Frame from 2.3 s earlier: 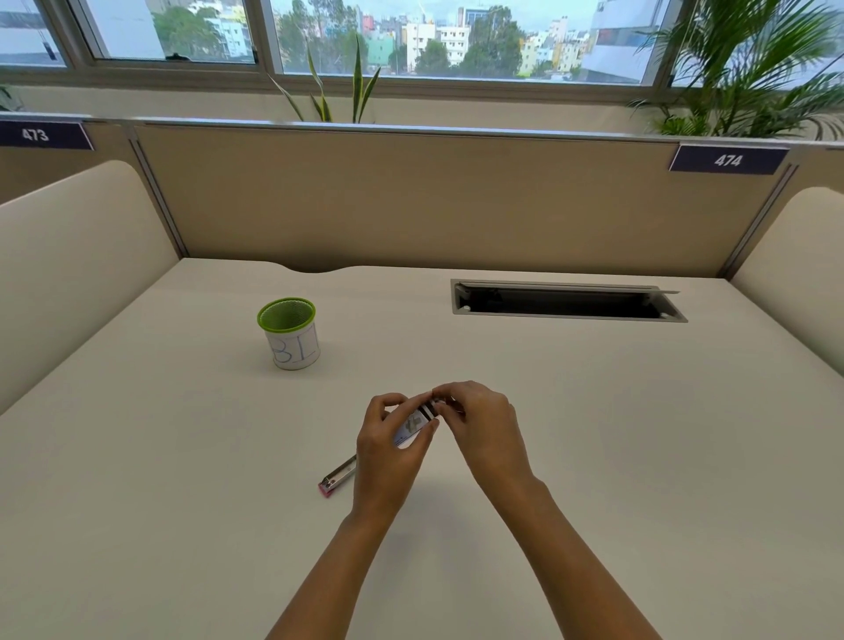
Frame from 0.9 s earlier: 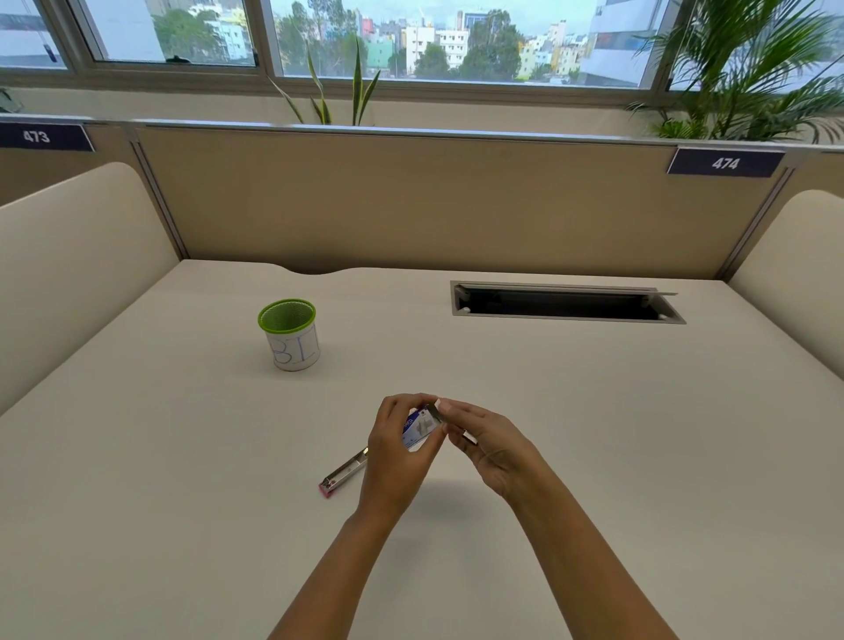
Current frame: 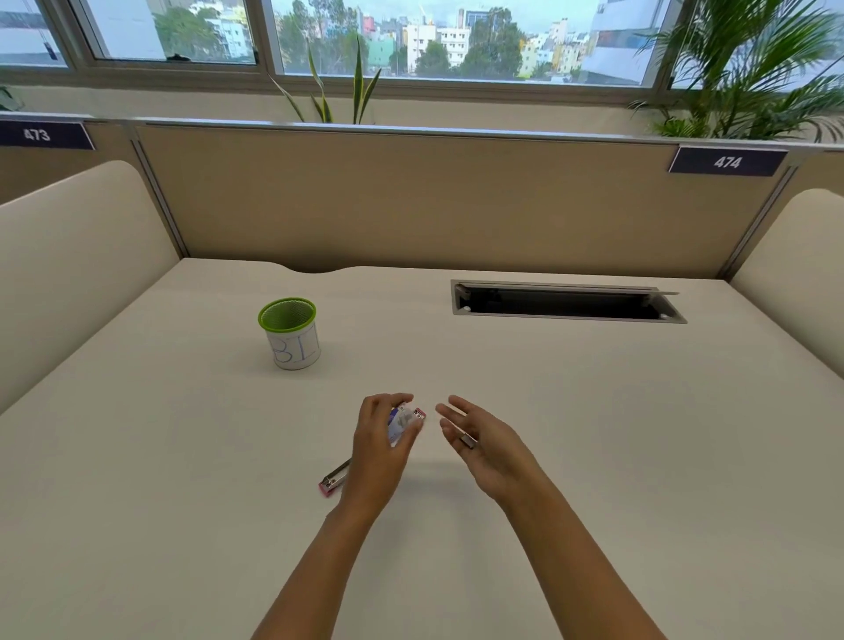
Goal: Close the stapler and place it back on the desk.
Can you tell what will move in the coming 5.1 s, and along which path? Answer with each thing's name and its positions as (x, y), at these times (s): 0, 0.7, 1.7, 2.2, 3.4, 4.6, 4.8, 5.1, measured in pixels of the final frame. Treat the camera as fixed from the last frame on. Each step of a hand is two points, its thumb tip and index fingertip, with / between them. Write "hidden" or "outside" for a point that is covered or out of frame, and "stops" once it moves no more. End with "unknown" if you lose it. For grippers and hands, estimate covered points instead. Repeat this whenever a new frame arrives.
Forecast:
pink and metal stapler: (368, 454) (368, 454) (404, 431) (413, 430) (415, 418) stops
small blue and white staple box: (401, 422) (313, 437) (299, 446) stops
left hand: (419, 418)/(411, 396) (325, 443)/(316, 422) (419, 423)/(420, 411) (429, 425)/(430, 413) (432, 423)/(433, 410) (439, 417)/(441, 404) stops
right hand: (455, 417)/(444, 401) (484, 436)/(474, 428) (461, 401)/(449, 398) (454, 406)/(447, 406) (458, 403)/(455, 397) (446, 408)/(439, 403) stops

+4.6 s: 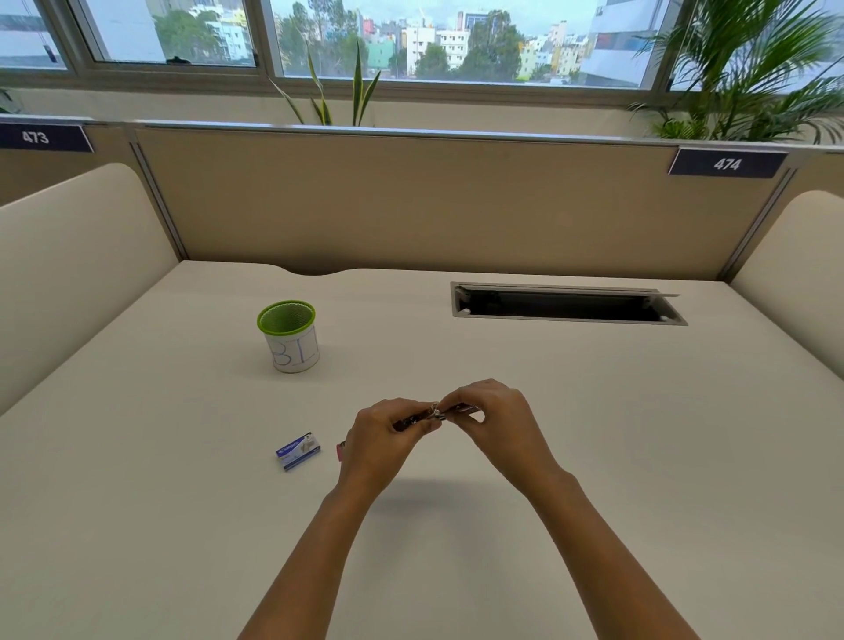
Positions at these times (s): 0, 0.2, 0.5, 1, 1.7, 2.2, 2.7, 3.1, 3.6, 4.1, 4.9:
pink and metal stapler: (415, 420) (415, 420) (417, 419) (417, 420) (419, 419) (413, 422) (417, 414) (414, 413) (418, 417) (419, 416) (437, 430)
left hand: (439, 421)/(441, 408) (439, 421)/(441, 407) (440, 422)/(442, 407) (440, 424)/(443, 408) (440, 422)/(441, 410) (434, 419)/(433, 416) (411, 424)/(431, 416) (405, 422)/(421, 403) (438, 417)/(435, 404) (443, 416)/(444, 403) (445, 421)/(448, 408)
right hand: (446, 412)/(439, 407) (448, 410)/(441, 406) (451, 416)/(442, 411) (443, 419)/(435, 414) (454, 400)/(444, 393) (455, 413)/(439, 404) (410, 442)/(394, 427) (413, 437)/(407, 419) (457, 401)/(443, 387) (447, 407)/(431, 388) (460, 409)/(454, 412)

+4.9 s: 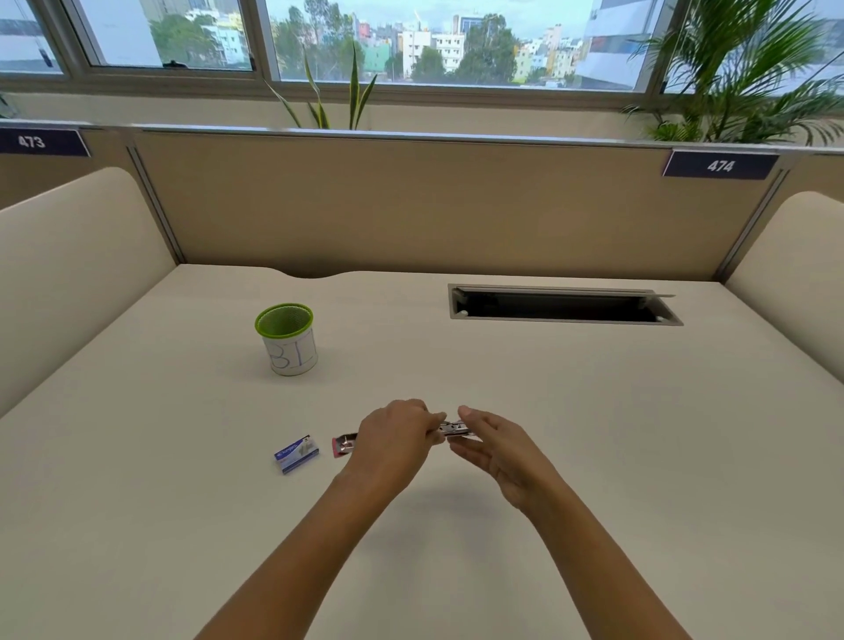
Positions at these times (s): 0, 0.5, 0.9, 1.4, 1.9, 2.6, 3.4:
pink and metal stapler: (435, 431) (440, 432) (441, 404) (468, 391) (482, 401) (498, 395) (498, 400)
left hand: (444, 423)/(446, 409) (433, 420)/(443, 436) (433, 419)/(445, 429) (421, 411)/(428, 414) (402, 431)/(413, 430) (404, 435)/(408, 417) (405, 428)/(401, 401)
right hand: (459, 410)/(452, 413) (452, 416)/(457, 385) (432, 438)/(442, 375) (450, 398)/(465, 370) (462, 398)/(473, 382) (482, 387)/(501, 387) (488, 396)/(510, 393)

